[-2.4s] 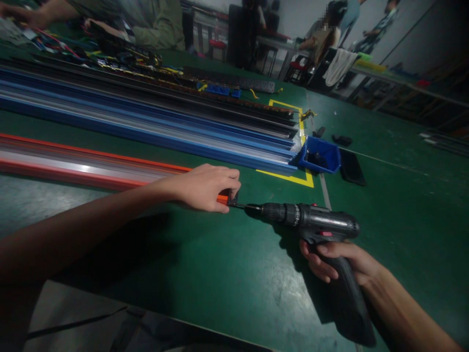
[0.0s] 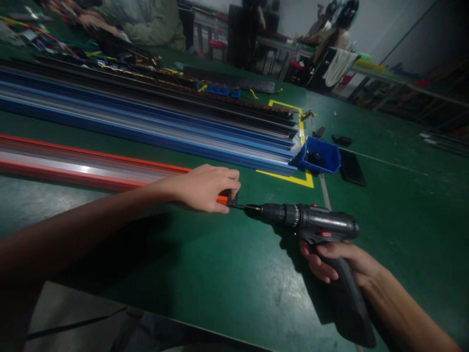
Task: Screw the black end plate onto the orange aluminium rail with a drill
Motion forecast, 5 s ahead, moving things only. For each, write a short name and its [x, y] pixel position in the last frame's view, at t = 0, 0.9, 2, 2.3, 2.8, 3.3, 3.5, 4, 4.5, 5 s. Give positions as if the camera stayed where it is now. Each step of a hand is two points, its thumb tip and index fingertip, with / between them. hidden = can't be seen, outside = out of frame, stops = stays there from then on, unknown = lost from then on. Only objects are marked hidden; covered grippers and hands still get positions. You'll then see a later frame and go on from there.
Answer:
left hand: [228, 210]/[228, 201] [228, 210]/[228, 200] [228, 209]/[228, 200] [228, 210]/[228, 201] [234, 214]/[228, 202] [241, 188]/[232, 197] stops

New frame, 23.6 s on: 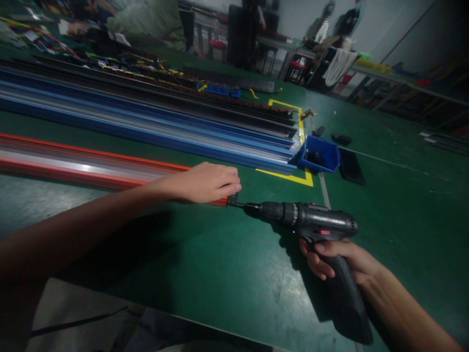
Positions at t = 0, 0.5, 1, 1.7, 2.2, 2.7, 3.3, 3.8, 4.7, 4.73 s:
black cordless drill: [322, 231] [322, 230] [322, 230] [322, 231] [322, 230] [322, 232] [355, 221] [360, 221] [351, 224] [351, 223]
right hand: [317, 249]/[305, 249] [316, 248]/[305, 250] [317, 248]/[302, 248] [317, 249]/[305, 250] [317, 248]/[303, 249] [318, 249]/[303, 248] [352, 237]/[330, 226] [355, 240]/[337, 223] [347, 245]/[330, 224] [346, 245]/[329, 225]

